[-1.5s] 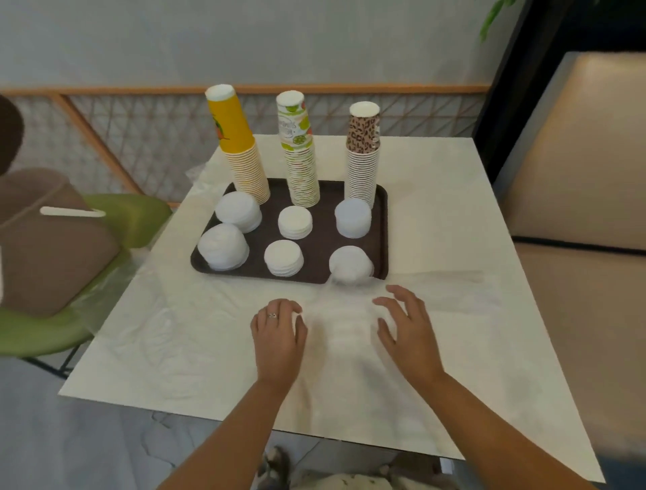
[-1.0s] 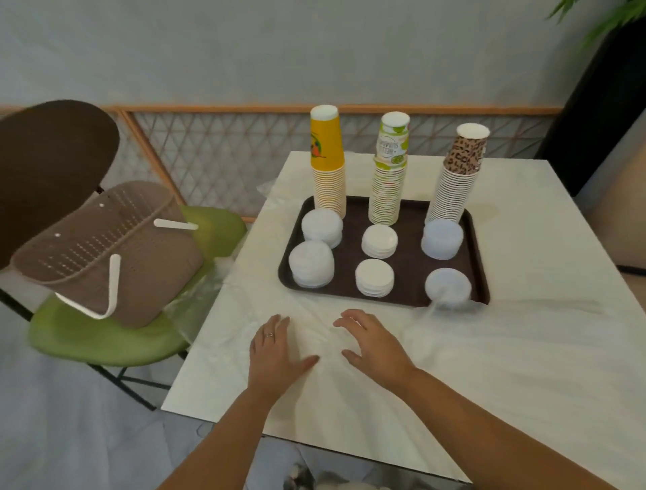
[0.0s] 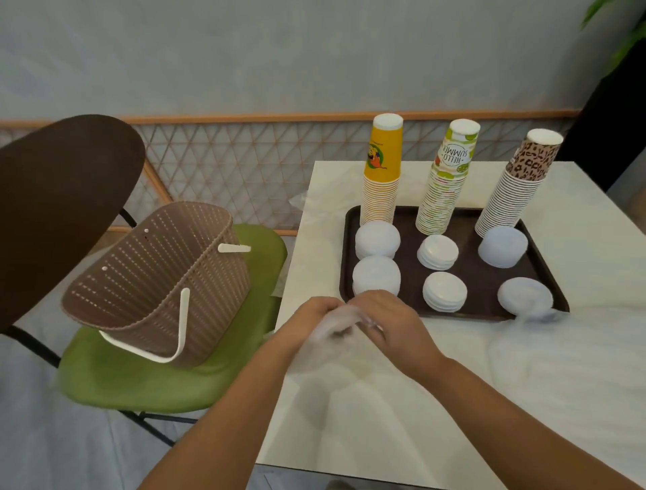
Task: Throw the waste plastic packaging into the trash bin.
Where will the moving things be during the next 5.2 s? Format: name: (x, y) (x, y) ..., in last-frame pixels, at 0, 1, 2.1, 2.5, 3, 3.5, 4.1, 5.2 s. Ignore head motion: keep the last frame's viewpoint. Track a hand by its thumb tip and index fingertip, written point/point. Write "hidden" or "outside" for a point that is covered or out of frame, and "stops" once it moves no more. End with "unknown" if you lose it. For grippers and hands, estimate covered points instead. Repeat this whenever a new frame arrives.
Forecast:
translucent plastic bag: (328, 338) (342, 335) (321, 305) (331, 260) (558, 183) outside outside outside
left hand: (348, 313)/(351, 315) (320, 288)/(322, 287) (305, 239)/(288, 245) (316, 154)/(333, 179) (443, 118)/(427, 120) outside/(611, 159) outside outside
right hand: (351, 308)/(347, 304) (365, 325)/(353, 302) (364, 327)/(355, 302) (395, 238)/(393, 235) outside outside outside outside

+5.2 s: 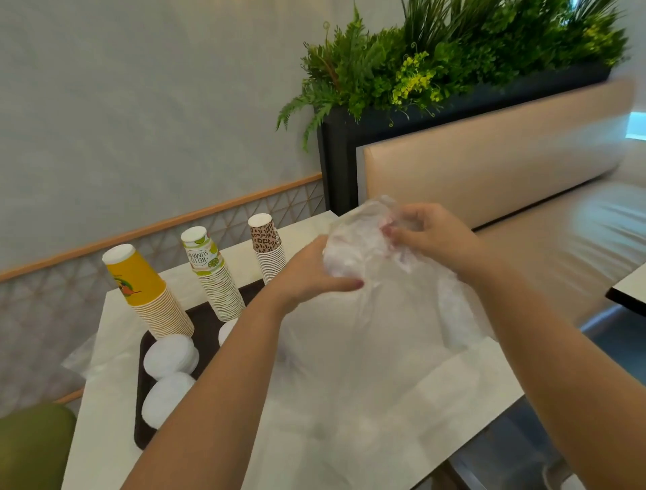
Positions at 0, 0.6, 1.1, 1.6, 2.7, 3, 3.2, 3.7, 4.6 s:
translucent plastic bag: (384, 323) (390, 363) (389, 387) (394, 384) (378, 395) hidden hidden hidden hidden
translucent plastic bag: (99, 354) (99, 354) (99, 354) (99, 354) (99, 354) (99, 354) (99, 354) (99, 354) (106, 338)
left hand: (365, 283)/(352, 245) (318, 330)/(318, 339) (306, 368)/(303, 361) (376, 381)/(349, 363) (320, 413)/(313, 388) (260, 381)/(257, 363) (173, 365)/(169, 351) (92, 388)/(70, 362) (85, 367)/(97, 349)
right hand: (378, 228)/(372, 229) (429, 282)/(431, 287) (433, 315)/(420, 314) (431, 315)/(424, 306) (397, 350)/(393, 337) (316, 345)/(307, 331) (235, 360)/(225, 344) (111, 372)/(101, 352) (145, 353)/(142, 331)

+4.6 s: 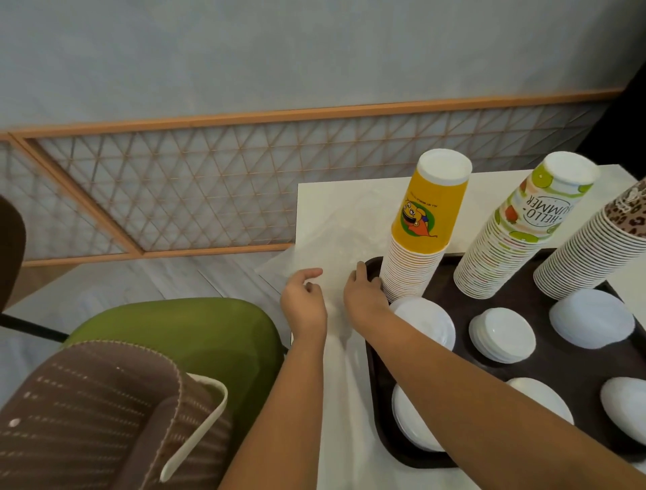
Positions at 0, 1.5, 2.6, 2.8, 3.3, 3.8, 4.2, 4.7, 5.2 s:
translucent plastic bag: (323, 258) outside outside outside hidden hidden hidden hidden hidden
right hand: (366, 297)/(360, 264) outside outside outside outside outside outside outside outside

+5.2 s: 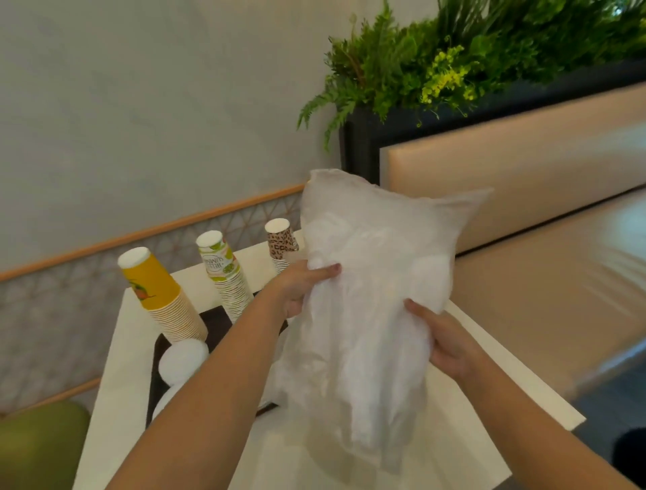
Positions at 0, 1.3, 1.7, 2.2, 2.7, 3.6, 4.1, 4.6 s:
pile of translucent plastic bags: (368, 313) (296, 231) (282, 236) (291, 294) (290, 250) (292, 234) (307, 210) (310, 241)
left hand: (342, 268)/(343, 269) (224, 209)/(216, 194) (180, 158)/(185, 160) (246, 163)/(260, 151) (197, 119)/(141, 86) (300, 238)/(299, 227) (278, 229)/(284, 212) (255, 234)/(256, 236)
right hand: (401, 304)/(391, 299) (369, 196)/(368, 196) (364, 197)/(362, 208) (285, 253)/(280, 225) (318, 222)/(318, 223) (317, 206)/(309, 194) (356, 212)/(341, 214) (348, 188)/(354, 203)

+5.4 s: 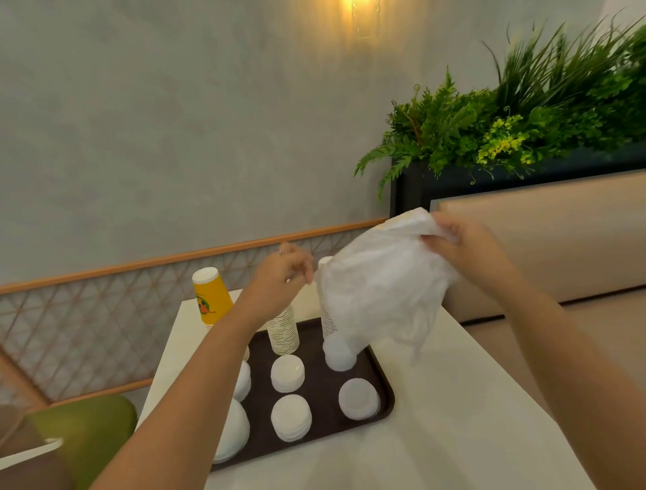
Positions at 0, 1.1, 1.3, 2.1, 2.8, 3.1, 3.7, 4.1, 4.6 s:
pile of translucent plastic bags: (386, 283) (393, 261) (379, 268) (429, 355) outside outside outside outside outside
left hand: (302, 276)/(317, 282) (382, 280)/(390, 217) (370, 294)/(365, 216) (412, 327)/(415, 315) outside outside outside outside outside
right hand: (419, 234)/(405, 225) (393, 270)/(397, 237) (394, 274)/(437, 220) (458, 363)/(462, 342) outside outside outside outside outside

